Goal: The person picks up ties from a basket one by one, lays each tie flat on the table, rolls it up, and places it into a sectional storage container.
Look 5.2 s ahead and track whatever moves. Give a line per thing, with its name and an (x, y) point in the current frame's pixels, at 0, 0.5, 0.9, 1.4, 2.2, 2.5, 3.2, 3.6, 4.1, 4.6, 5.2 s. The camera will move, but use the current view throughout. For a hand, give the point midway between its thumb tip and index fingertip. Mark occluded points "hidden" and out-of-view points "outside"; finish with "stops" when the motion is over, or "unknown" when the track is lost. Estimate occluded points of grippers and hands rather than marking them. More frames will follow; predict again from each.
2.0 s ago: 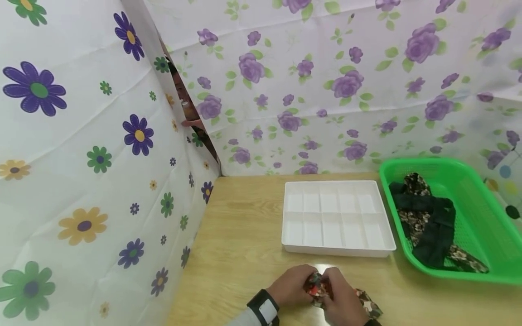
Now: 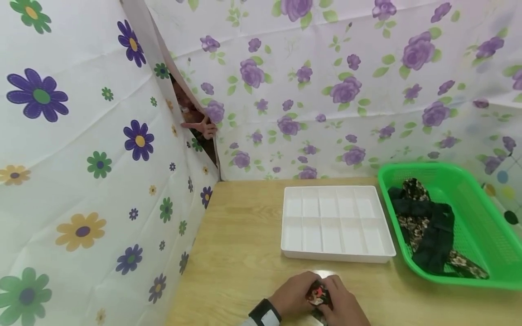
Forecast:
red and green patterned tie: (319, 295) (321, 294) (321, 292) (322, 300) (323, 297) (325, 295) (324, 295) (324, 295) (331, 287) (323, 273) (303, 232)
left hand: (314, 290) (314, 287) (314, 288) (316, 294) (320, 292) (320, 290) (321, 293) (321, 291) (322, 284) (317, 268) (292, 228)
right hand: (316, 292) (319, 289) (320, 290) (322, 296) (319, 293) (321, 294) (320, 292) (322, 296) (327, 294) (319, 272) (300, 231)

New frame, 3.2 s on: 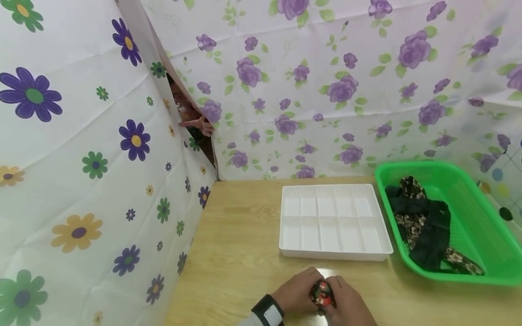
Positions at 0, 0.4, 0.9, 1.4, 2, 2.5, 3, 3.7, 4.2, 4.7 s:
red and green patterned tie: (322, 293) (323, 293) (330, 285) (321, 271) (302, 231) (293, 224) (291, 230) stops
plain dark tie: (432, 230) (432, 230) (432, 230) (432, 230) (432, 230) (432, 230) (432, 230) (432, 230) (425, 218) (420, 208)
left hand: (319, 292) (319, 290) (320, 282) (315, 266) (290, 228) (284, 223) (282, 223) (279, 232) (280, 232) (285, 230)
right hand: (318, 291) (321, 295) (325, 292) (317, 270) (298, 230) (289, 224) (288, 226) (289, 232) unknown

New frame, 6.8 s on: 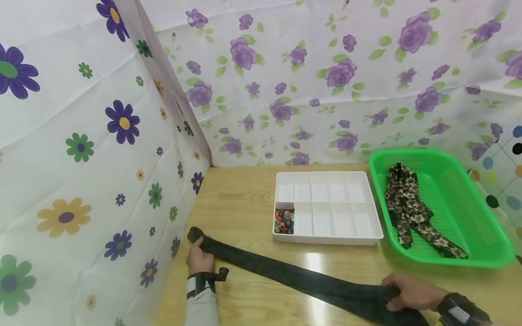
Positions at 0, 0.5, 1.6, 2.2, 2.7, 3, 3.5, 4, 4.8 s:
plain dark tie: (302, 279) (305, 274) (309, 271) (320, 272) (341, 278) (344, 278) stops

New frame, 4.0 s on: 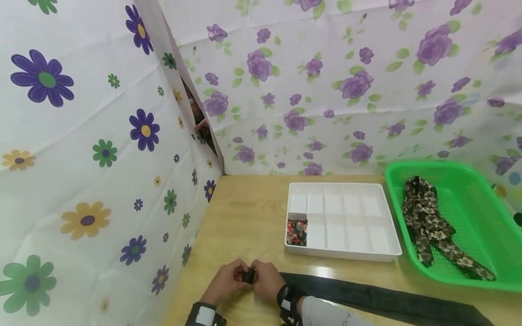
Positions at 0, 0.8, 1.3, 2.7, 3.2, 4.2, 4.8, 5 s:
left hand: (246, 276) (248, 276) (247, 275) (252, 273) (254, 271) (254, 272) (255, 266) (253, 266)
right hand: (248, 275) (250, 277) (246, 276) (253, 278) (252, 273) (249, 275) (259, 274) (258, 272)

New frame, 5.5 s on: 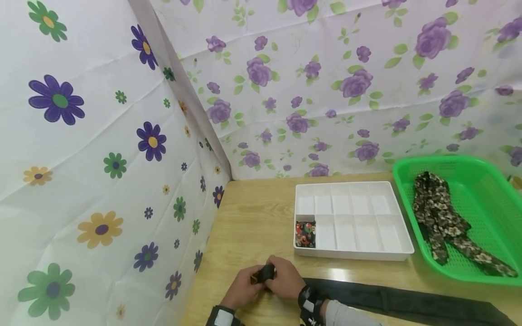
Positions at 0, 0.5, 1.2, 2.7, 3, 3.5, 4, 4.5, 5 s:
left hand: (266, 272) (266, 274) (266, 278) (261, 283) (261, 283) (265, 282) (266, 282) (263, 280) (268, 284)
right hand: (263, 272) (267, 275) (267, 272) (264, 288) (264, 287) (266, 287) (268, 286) (265, 280) (269, 280)

